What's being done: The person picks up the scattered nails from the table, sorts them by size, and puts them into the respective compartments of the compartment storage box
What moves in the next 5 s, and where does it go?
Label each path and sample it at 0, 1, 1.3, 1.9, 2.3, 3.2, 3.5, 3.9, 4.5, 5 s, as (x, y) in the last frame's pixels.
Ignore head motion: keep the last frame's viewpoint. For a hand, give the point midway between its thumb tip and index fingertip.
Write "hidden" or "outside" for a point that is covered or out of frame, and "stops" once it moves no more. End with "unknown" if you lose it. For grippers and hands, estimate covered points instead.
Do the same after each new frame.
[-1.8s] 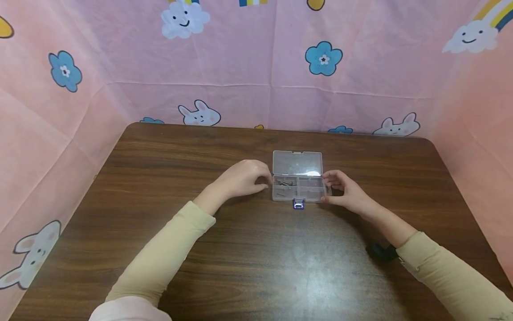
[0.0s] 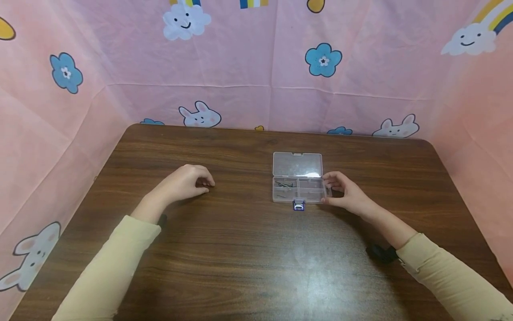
small dark nail: (212, 187) (213, 190) (219, 189) (244, 183) (270, 184) (286, 189) (286, 191) stops
left hand: (202, 188) (203, 189) (207, 188) (233, 183) (258, 183) (274, 190) (275, 190) (275, 190) (252, 187) (233, 185)

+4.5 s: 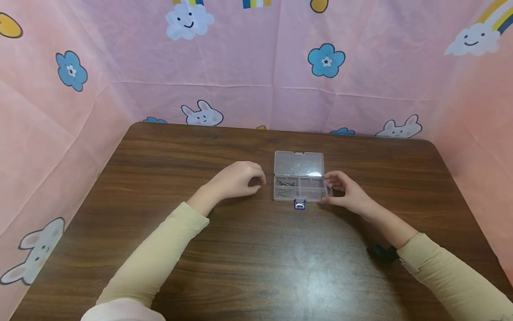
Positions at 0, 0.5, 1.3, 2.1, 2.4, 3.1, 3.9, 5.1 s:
small dark nail: hidden hidden hidden (199, 190) (199, 190) (199, 189) (207, 186) (269, 180)
left hand: (253, 185) (234, 184) (208, 181) (191, 187) (189, 189) (188, 190) (196, 187) (257, 180)

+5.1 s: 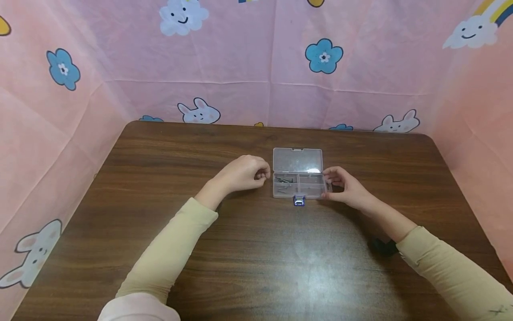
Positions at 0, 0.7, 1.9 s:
small dark nail: (268, 177) (285, 184) (281, 191)
left hand: (256, 178) (274, 184) (264, 184)

